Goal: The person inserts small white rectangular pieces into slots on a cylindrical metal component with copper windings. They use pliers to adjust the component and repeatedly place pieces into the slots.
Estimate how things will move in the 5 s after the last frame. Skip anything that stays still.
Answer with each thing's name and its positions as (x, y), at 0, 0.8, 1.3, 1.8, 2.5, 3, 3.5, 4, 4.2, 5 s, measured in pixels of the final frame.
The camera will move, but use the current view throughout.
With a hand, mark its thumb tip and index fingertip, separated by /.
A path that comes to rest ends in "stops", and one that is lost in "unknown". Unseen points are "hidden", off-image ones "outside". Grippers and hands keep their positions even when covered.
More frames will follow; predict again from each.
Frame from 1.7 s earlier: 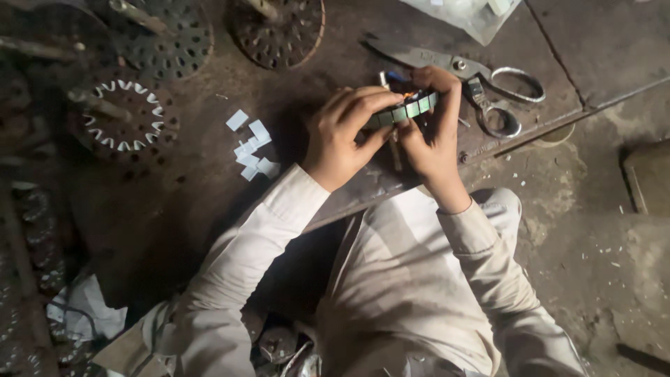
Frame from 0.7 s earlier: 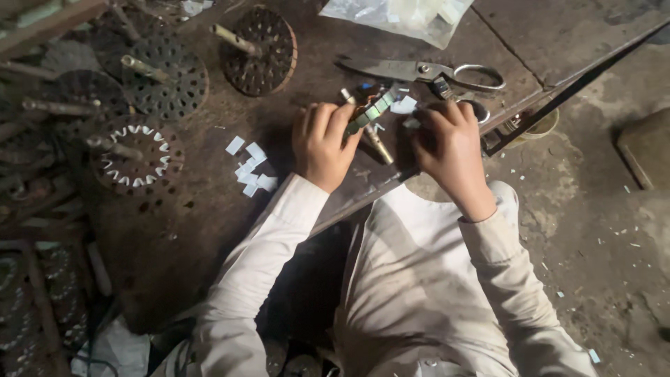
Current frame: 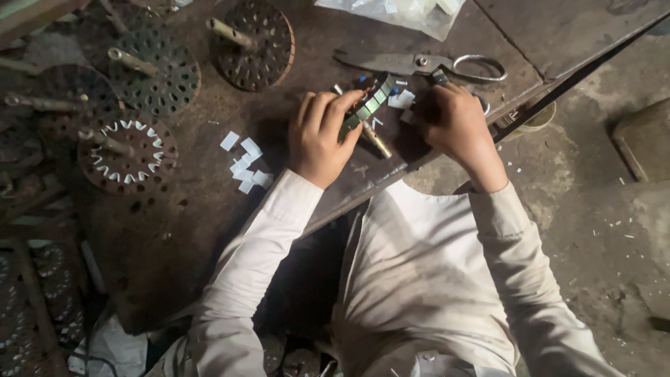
green-rimmed stator with copper windings and shaft: (365, 108) (358, 109) (359, 102) (347, 111) stops
small white insulation piece: (407, 116) (412, 110) (403, 68) (292, 60) (295, 68) (299, 67) (280, 69) (289, 66) (290, 64) (289, 76)
left hand: (357, 122)/(358, 93) (368, 119)/(355, 94) (355, 118)/(349, 93) (286, 76)/(278, 59) (287, 76)/(289, 60) (297, 79)/(292, 67) (282, 72)/(275, 59) (291, 81)/(281, 52) (292, 80)/(285, 56) (291, 83)/(285, 74)
right hand: (413, 117)/(424, 99) (424, 112)/(421, 89) (412, 79)/(418, 59) (294, 56)/(299, 49) (300, 64)/(306, 60) (306, 70)/(311, 62) (295, 80)/(289, 61) (295, 74)/(299, 56) (297, 68)/(302, 57) (304, 89)/(298, 77)

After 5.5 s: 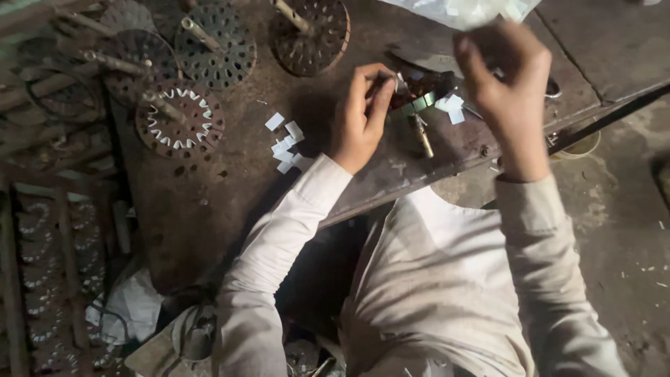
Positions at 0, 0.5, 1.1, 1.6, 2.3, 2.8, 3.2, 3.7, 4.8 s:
green-rimmed stator with copper windings and shaft: (407, 102) (421, 98) (416, 101) (415, 102) (417, 105) (418, 105) (416, 106) (420, 103) (430, 108)
blue-handled screwdriver: hidden (420, 77) (514, 42) (499, 91) (455, 124) (487, 101) (519, 108) (477, 108) hidden
left hand: (389, 89)/(387, 75) (399, 96)/(411, 85) (423, 116)/(417, 84) (418, 119)/(416, 83) (419, 120)/(419, 88) (421, 117)/(416, 94) (421, 117)/(413, 94) (423, 116)/(421, 88) (433, 128)/(426, 92)
right hand: (458, 40)/(460, 41) (456, 102)/(462, 87) (500, 71)/(521, 57) (461, 98)/(502, 79) (440, 123)/(454, 108) (451, 102)/(485, 98) (491, 109)/(536, 95) (452, 113)/(478, 88) (453, 102)/(457, 77)

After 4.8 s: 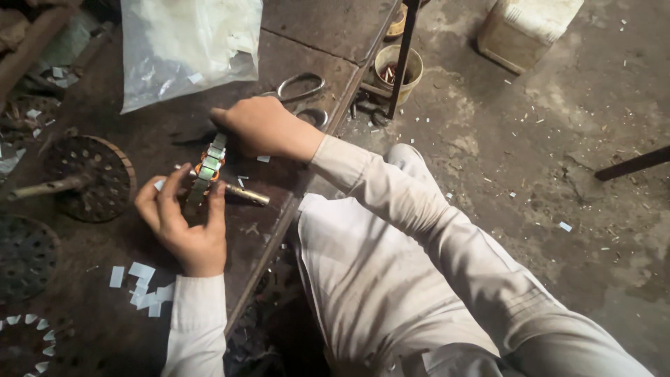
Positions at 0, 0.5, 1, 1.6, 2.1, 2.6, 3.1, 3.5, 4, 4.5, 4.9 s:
green-rimmed stator with copper windings and shaft: (208, 173) (202, 197) (204, 209) (206, 208) (206, 171) (202, 174) (206, 176) (209, 176) (211, 177) (207, 174) (207, 179)
small white insulation piece: (160, 184) hidden hidden hidden hidden (239, 160) (221, 170) (220, 175) hidden hidden hidden
right hand: (239, 139)/(223, 120) (205, 190)/(175, 157) (183, 197)/(145, 165) (170, 191)/(130, 143) (183, 114)/(191, 106) (245, 163)/(241, 153) (231, 175)/(225, 164) (237, 182)/(227, 172) (230, 182)/(221, 175) (223, 185)/(209, 178) (229, 193)/(217, 184)

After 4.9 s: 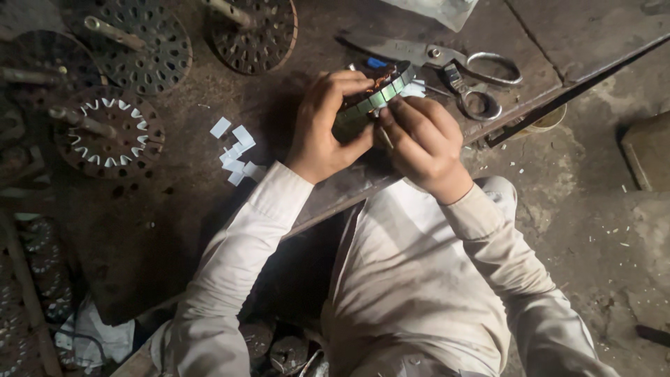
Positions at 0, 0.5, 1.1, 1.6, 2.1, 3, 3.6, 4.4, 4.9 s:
green-rimmed stator with copper windings and shaft: (373, 98) (365, 100) (364, 105) (361, 109) (364, 109) (362, 107) (359, 104) (356, 104) (367, 105)
blue-handled screwdriver: (378, 64) (378, 64) (378, 64) (378, 64) (378, 64) (378, 64) (422, 77) (506, 102) (409, 159)
left hand: (372, 124)/(367, 84) (372, 118)/(356, 83) (371, 120)/(353, 80) (368, 133)/(351, 91) (370, 138)/(360, 95) (374, 117)/(355, 92) (365, 123)/(352, 94) (369, 116)/(350, 90) (379, 124)/(360, 89)
right hand: (379, 124)/(384, 111) (390, 118)/(411, 58) (368, 124)/(383, 79) (365, 126)/(382, 89) (364, 131)/(383, 84) (396, 90)/(382, 76) (407, 82)/(398, 57) (528, 108)/(589, 82) (409, 168)/(408, 145)

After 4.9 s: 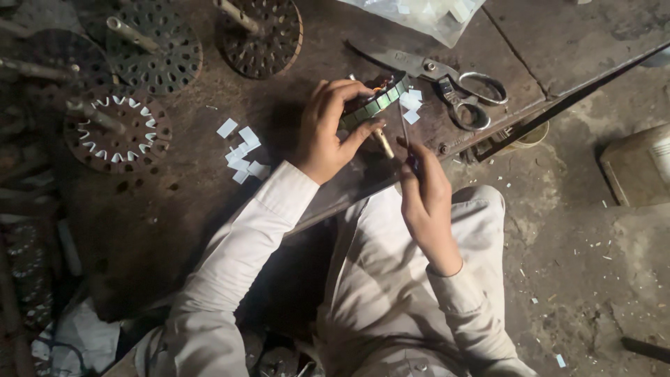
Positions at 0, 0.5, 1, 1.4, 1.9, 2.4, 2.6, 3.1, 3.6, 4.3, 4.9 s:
green-rimmed stator with copper windings and shaft: (371, 105) (372, 106) (375, 109) (370, 106) (368, 109) (366, 107) (368, 105) (374, 97) (374, 104) (371, 104) (363, 116)
blue-handled screwdriver: (409, 155) (393, 146) (390, 136) (387, 121) (377, 133) (392, 152) (451, 155) (465, 74) hidden hidden hidden
left hand: (381, 122)/(365, 90) (381, 125)/(368, 95) (381, 123)/(366, 102) (377, 124)/(351, 72) (366, 127)/(365, 89) (373, 124)/(359, 93) (374, 120)/(362, 92) (374, 110)/(364, 83) (375, 120)/(373, 93) (376, 121)/(360, 95) (374, 141)/(358, 112)
right hand: (408, 166)/(406, 144) (400, 169)/(394, 140) (398, 158)/(391, 128) (409, 155)/(390, 115) (377, 173)/(382, 129) (398, 175)/(400, 145) (439, 151)/(452, 132) (479, 71)/(468, 59) (474, 79)/(467, 69) (471, 82)/(470, 72) (462, 94)/(466, 85)

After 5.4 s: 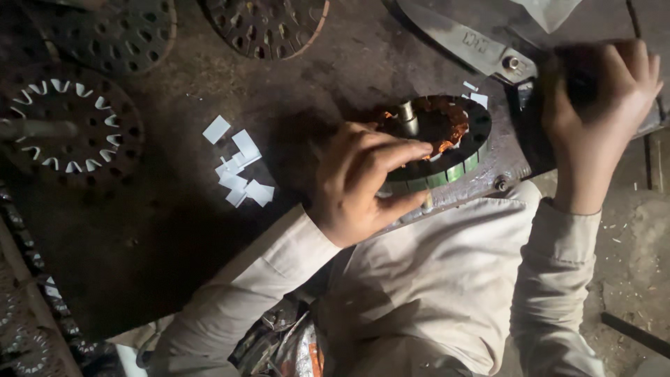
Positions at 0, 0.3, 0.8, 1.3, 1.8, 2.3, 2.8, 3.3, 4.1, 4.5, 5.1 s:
green-rimmed stator with copper windings and shaft: (427, 143) (431, 151) (438, 153) (442, 160) (438, 159) (431, 156) (428, 159) (429, 161) (429, 158) (433, 151) (439, 158)
blue-handled screwdriver: hidden hidden hidden (450, 195) (451, 192) (453, 187) (455, 194) (456, 200) (441, 180) (447, 182) (455, 184)
left hand: (429, 188)/(419, 147) (432, 180)/(433, 145) (433, 174)/(431, 144) (436, 183)/(438, 151) (435, 184)/(430, 151) (428, 191)/(425, 154) (431, 189)/(424, 158) (436, 189)/(431, 156) (429, 190)/(432, 155) (425, 191)/(435, 153) (441, 185)/(443, 156)
right hand: (565, 93)/(574, 82) (569, 78)/(579, 66) (486, 221)/(499, 203) (452, 207)/(456, 177) (457, 197)/(460, 196) (467, 216)/(449, 188) (462, 211)/(449, 188) (461, 213)/(466, 195) (439, 193)/(434, 183) (415, 189)/(443, 166) (456, 207)/(452, 185)

